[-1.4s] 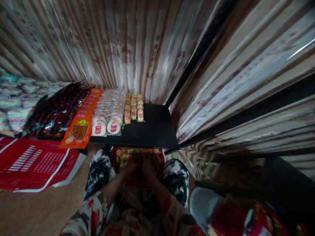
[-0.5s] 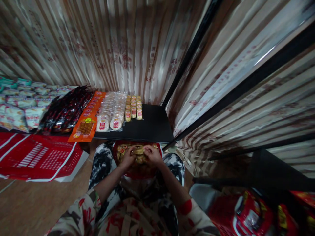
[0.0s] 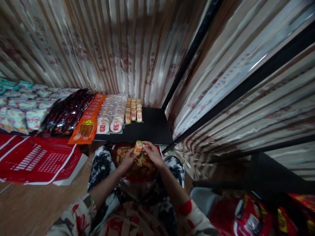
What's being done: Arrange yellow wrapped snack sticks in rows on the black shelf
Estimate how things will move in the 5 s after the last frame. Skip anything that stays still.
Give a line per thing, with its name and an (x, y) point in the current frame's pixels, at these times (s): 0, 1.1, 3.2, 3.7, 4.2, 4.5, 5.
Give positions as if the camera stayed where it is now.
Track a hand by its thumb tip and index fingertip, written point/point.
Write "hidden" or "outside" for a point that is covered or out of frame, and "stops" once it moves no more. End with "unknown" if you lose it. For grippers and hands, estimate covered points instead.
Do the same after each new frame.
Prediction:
yellow wrapped snack stick: (138, 148) (134, 117) stops
yellow wrapped snack stick: hidden hidden (143, 159) (141, 145) (142, 130) (142, 122) (140, 118)
left hand: (138, 154)/(138, 150) (134, 130)/(136, 124) unknown
right hand: (143, 146)/(142, 144) (137, 120)/(137, 120) (148, 161)/(144, 155) (146, 148)/(149, 139) (142, 134)/(144, 129) (144, 125)/(144, 121) (142, 123)/(142, 118)

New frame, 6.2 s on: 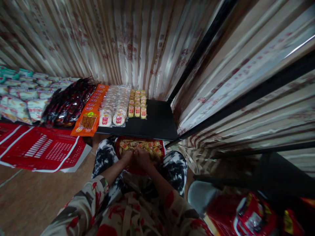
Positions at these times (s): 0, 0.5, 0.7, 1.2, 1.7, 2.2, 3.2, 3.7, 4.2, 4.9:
yellow wrapped snack stick: hidden hidden hidden (141, 151) (149, 133) (158, 110) hidden (148, 97) stops
left hand: (134, 154)/(136, 153) (135, 158)/(135, 159) (133, 158)/(133, 156) (137, 157)/(135, 154) (146, 139)/(145, 137) (157, 115)/(158, 113) unknown
right hand: (137, 151)/(135, 151) (135, 163)/(135, 160) (138, 159)/(136, 158) (143, 152)/(146, 148) (151, 136)/(152, 133) (158, 113)/(160, 111) unknown

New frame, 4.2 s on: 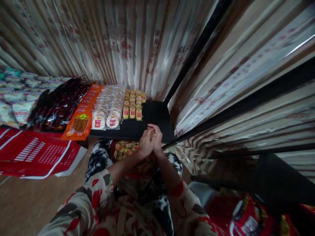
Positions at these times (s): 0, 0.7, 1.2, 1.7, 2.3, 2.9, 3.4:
yellow wrapped snack stick: hidden hidden hidden hidden (136, 150) (133, 148) (144, 131)
left hand: (154, 135)/(155, 131) (133, 151)/(135, 152) unknown
right hand: (151, 132)/(148, 127) (140, 147)/(139, 145) (140, 143)/(139, 142) (141, 145)/(139, 143) (143, 150)/(140, 149) (136, 151)/(136, 145) (144, 136)/(145, 131)

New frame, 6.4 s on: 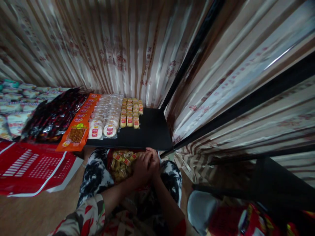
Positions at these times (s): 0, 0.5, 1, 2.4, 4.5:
yellow wrapped snack stick: hidden hidden hidden (149, 145) (142, 112)
left hand: (152, 161)/(152, 153) (142, 156)/(143, 154) (139, 155)/(140, 152) (146, 149)/(144, 148) unknown
right hand: (150, 156)/(146, 152) (145, 158)/(142, 156) (143, 161)/(141, 155) (151, 147)/(154, 141) (145, 118)/(146, 114)

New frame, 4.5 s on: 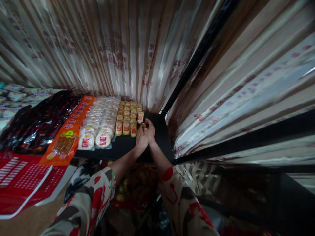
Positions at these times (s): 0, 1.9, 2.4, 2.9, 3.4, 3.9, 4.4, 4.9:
yellow wrapped snack stick: hidden hidden (133, 173) (142, 168) (146, 144) (145, 127) (140, 121) (139, 119)

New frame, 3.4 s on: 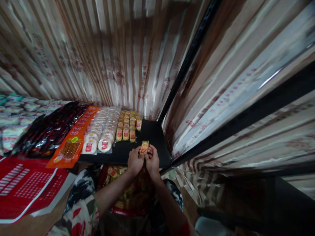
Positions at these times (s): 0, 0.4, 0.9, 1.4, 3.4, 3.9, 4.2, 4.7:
yellow wrapped snack stick: (144, 148) (143, 133) (139, 128) stops
yellow wrapped snack stick: hidden hidden hidden hidden hidden (127, 173) (130, 173) (136, 171)
left hand: (141, 154)/(141, 149) (144, 141)/(143, 136) (142, 134)/(141, 131) (142, 135)/(140, 130) unknown
right hand: (146, 152)/(149, 145) (144, 137)/(147, 130) (143, 132)/(143, 125) (140, 131)/(139, 124) (129, 172)/(128, 171) (131, 176)/(130, 172) unknown

